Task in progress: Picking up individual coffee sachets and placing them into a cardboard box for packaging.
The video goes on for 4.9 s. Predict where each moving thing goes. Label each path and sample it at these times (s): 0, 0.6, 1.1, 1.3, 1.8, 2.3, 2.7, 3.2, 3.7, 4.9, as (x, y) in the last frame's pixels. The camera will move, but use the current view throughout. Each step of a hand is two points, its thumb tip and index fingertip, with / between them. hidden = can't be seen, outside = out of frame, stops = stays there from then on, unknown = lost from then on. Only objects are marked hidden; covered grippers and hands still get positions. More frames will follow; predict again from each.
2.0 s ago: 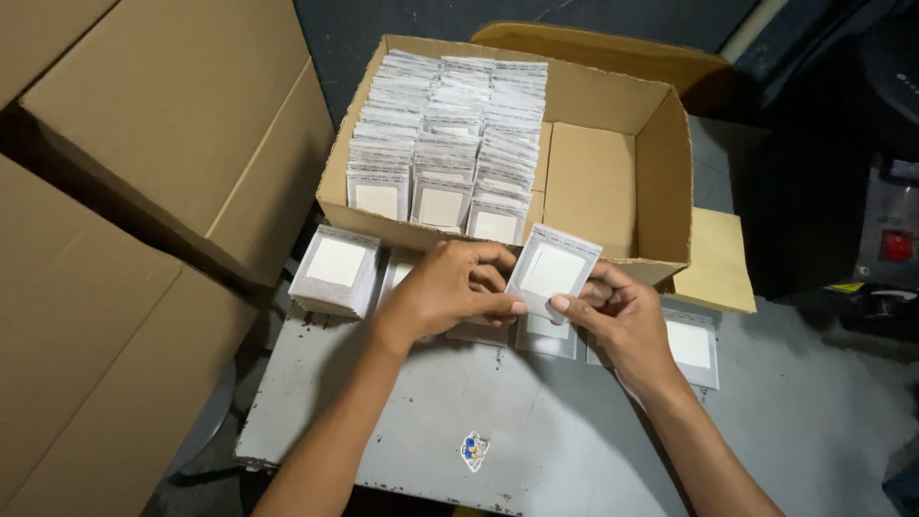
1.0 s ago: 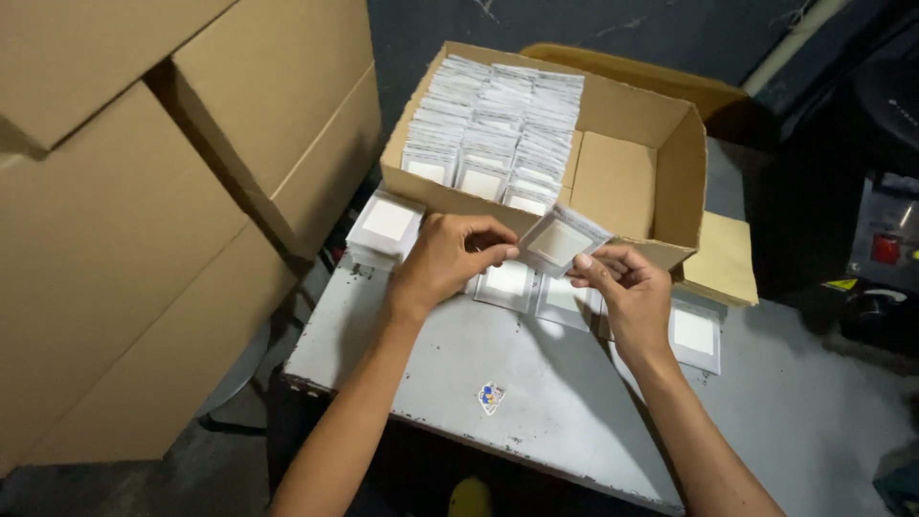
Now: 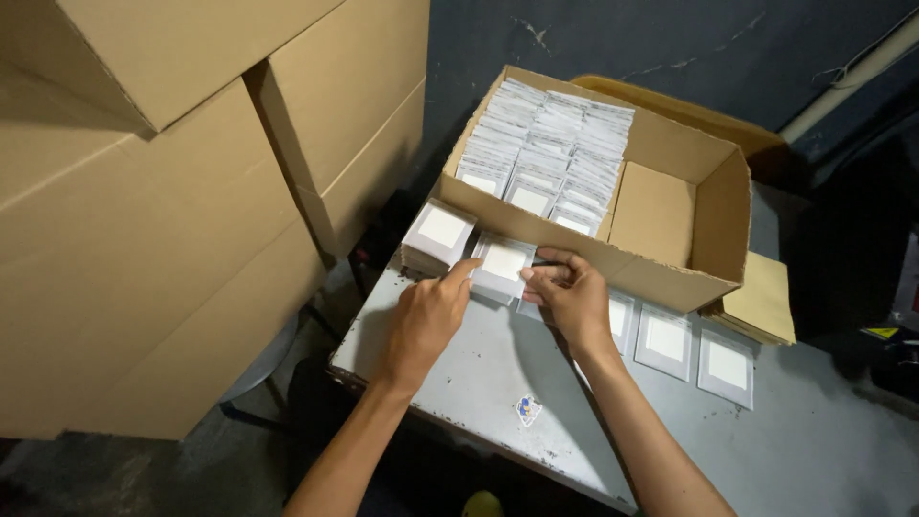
white coffee sachet: (501, 264) (502, 259) (506, 257) (504, 256) (506, 255) (507, 255) (510, 252) (539, 223) stops
small bunch of white coffee sachets: (530, 198) (530, 198) (530, 198) (530, 198) (530, 198) (530, 198) (530, 198) (530, 198) hidden (643, 170)
left hand: (464, 287)/(480, 268) (466, 280)/(481, 261) (473, 283)/(486, 261) (471, 283)/(485, 261) (475, 278)/(487, 260) (490, 284)/(496, 264) (505, 280)/(515, 266) (550, 182)/(560, 172) (561, 185)/(559, 201) (615, 184)/(616, 145)
right hand: (522, 272)/(542, 254) (522, 271)/(534, 259) (521, 281)/(533, 266) (521, 279)/(532, 265) (519, 280)/(530, 267) (520, 280)/(530, 266) (529, 274)/(531, 265) (581, 246)/(583, 236) (625, 212)/(621, 200) (659, 173)/(668, 160)

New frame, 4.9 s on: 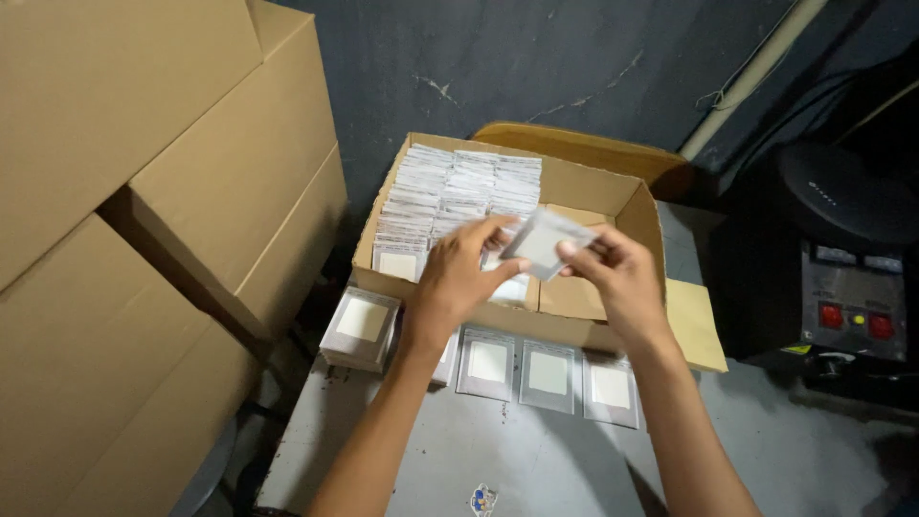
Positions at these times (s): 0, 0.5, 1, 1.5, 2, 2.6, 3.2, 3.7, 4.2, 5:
small bunch of white coffee sachets: (547, 243) (567, 328) (552, 361) (555, 362) (560, 373) (549, 377) (552, 371) (548, 369) (553, 362) (541, 336)
left hand: (519, 269)/(514, 228) (549, 328)/(538, 312) (547, 335)/(512, 350) (550, 356)/(542, 351) (551, 367)/(542, 366) (539, 355)/(538, 363) (536, 360)/(526, 365) (539, 359)/(528, 358) (542, 380)/(527, 375) (533, 341)/(524, 338)
right hand: (560, 250)/(567, 234) (556, 348)/(574, 323) (570, 348)/(567, 356) (572, 347)/(567, 344) (560, 343)/(560, 349) (552, 353)/(552, 358) (548, 347)/(550, 356) (555, 338)/(550, 343) (568, 338)/(564, 335) (561, 345)/(575, 314)

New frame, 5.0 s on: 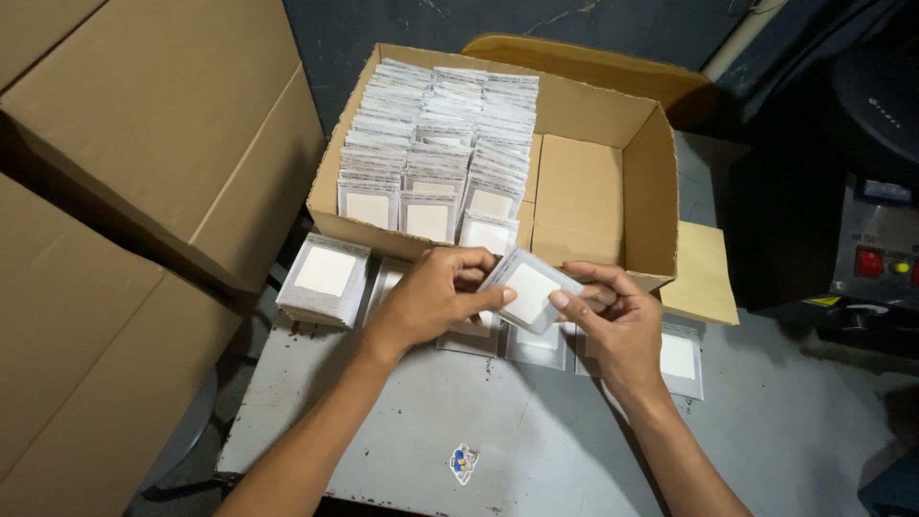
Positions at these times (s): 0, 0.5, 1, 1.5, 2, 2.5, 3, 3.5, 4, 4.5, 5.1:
small bunch of white coffee sachets: (530, 290) (530, 282) (539, 279) (547, 274) (533, 284) (536, 289) (541, 264) (537, 270) (541, 282) (534, 298) (547, 279)
left hand: (519, 298)/(509, 293) (518, 324)/(519, 269) (514, 303)/(514, 254) (512, 325)/(511, 278) (517, 281)/(510, 283) (515, 289)/(515, 279) (515, 301)/(514, 263) (514, 294)/(516, 267) (516, 302)/(514, 289) (518, 296)/(506, 299) (502, 322)/(510, 291)
right hand: (553, 299)/(572, 263) (532, 317)/(541, 281) (532, 317)/(540, 284) (544, 307)/(557, 273) (527, 317)/(528, 285) (524, 307)/(519, 297) (535, 304)/(532, 302) (538, 306)/(535, 302) (542, 306)/(542, 306) (516, 317)/(522, 294) (545, 305)/(559, 282)

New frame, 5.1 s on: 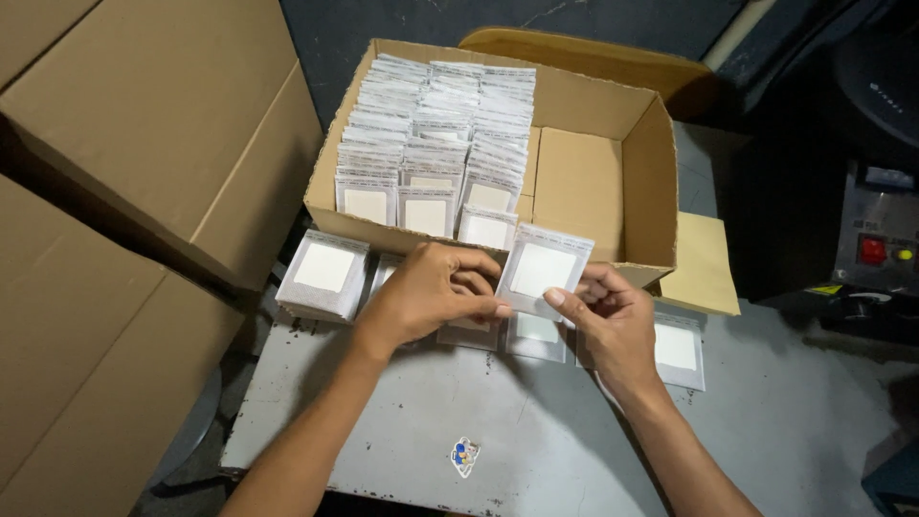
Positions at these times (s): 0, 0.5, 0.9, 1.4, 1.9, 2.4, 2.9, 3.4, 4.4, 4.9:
small bunch of white coffee sachets: (544, 271) (547, 324) (519, 333) (493, 307) (518, 292) (536, 275) (541, 271) (540, 282) (545, 269) (530, 281)
left hand: (500, 315)/(508, 284) (519, 282)/(526, 292) (512, 322)/(521, 264) (506, 291)/(506, 239) (507, 308)/(508, 240) (514, 321)/(513, 237) (506, 297)/(509, 256) (510, 291)/(505, 289) (510, 299)/(498, 294) (501, 280)/(501, 270)
right hand: (543, 298)/(557, 275) (539, 326)/(550, 307) (566, 292)/(551, 266) (524, 328)/(528, 278) (541, 300)/(542, 300) (533, 311)/(537, 315) (538, 296)/(540, 294) (551, 292)/(549, 289) (546, 289)/(546, 284) (536, 299)/(534, 299)

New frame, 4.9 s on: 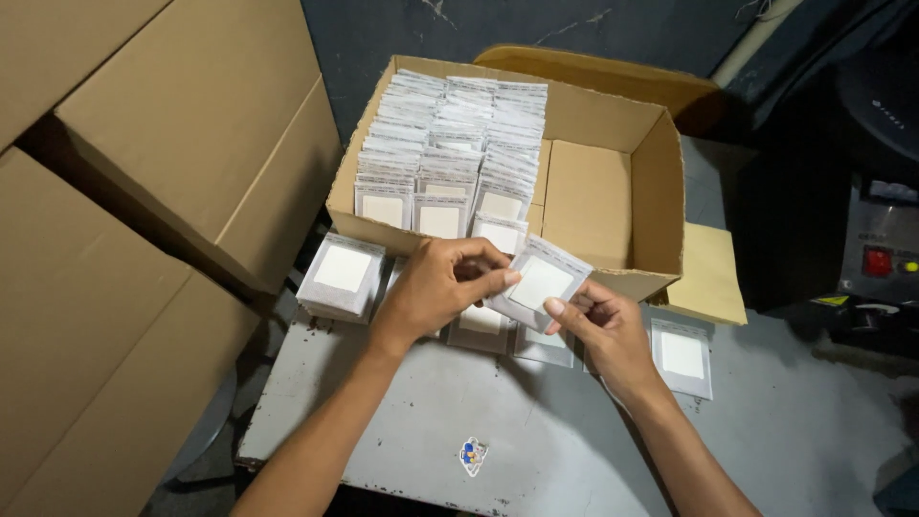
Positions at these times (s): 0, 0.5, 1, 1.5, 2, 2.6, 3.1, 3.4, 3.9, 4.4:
small bunch of white coffee sachets: (540, 283) (536, 267) (548, 281) (552, 275) (548, 277) (559, 288) (554, 274) (562, 271) (554, 277) (562, 295)
left hand: (512, 281)/(512, 271) (509, 282)/(502, 265) (524, 309)/(513, 281) (539, 319)/(518, 292) (527, 284)/(505, 287) (541, 324)/(531, 279) (535, 288)/(524, 258) (544, 317)/(539, 277) (549, 295)/(537, 276) (555, 316)/(536, 309)
right hand: (545, 301)/(543, 301) (550, 301)/(548, 296) (558, 300)/(557, 290) (561, 302)/(562, 296) (569, 293)/(569, 280) (564, 301)/(569, 293) (561, 300)/(571, 280) (567, 295)/(579, 267) (558, 308)/(573, 270) (588, 288)/(616, 252)

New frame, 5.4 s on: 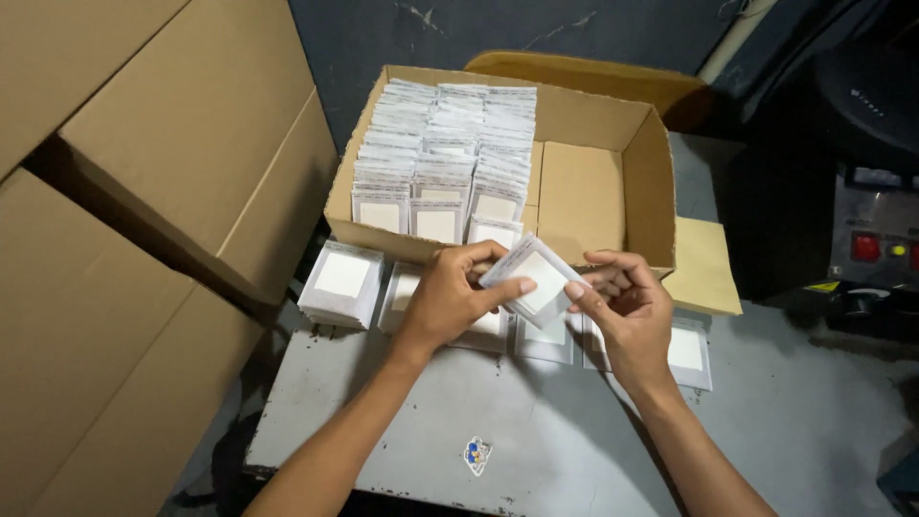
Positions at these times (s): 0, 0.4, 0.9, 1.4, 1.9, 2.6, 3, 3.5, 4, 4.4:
small bunch of white coffee sachets: (533, 280) (537, 307) (553, 279) (558, 268) (558, 267) (543, 283) (536, 288) (539, 282) (554, 315) (546, 318)
left hand: (529, 286)/(516, 279) (541, 301)/(529, 294) (542, 305)/(522, 304) (539, 305)/(525, 313) (531, 301)/(517, 307) (522, 281)/(514, 288) (525, 291)/(506, 298) (540, 289)/(513, 297) (541, 304)/(525, 319) (543, 301)/(530, 303)
right hand: (569, 288)/(589, 254) (562, 298)/(581, 256) (566, 289)/(595, 245) (556, 300)/(585, 244) (545, 307)/(566, 260) (553, 304)/(552, 276) (529, 300)/(528, 276) (542, 305)/(553, 283) (554, 315)/(571, 309) (564, 299)/(581, 255)

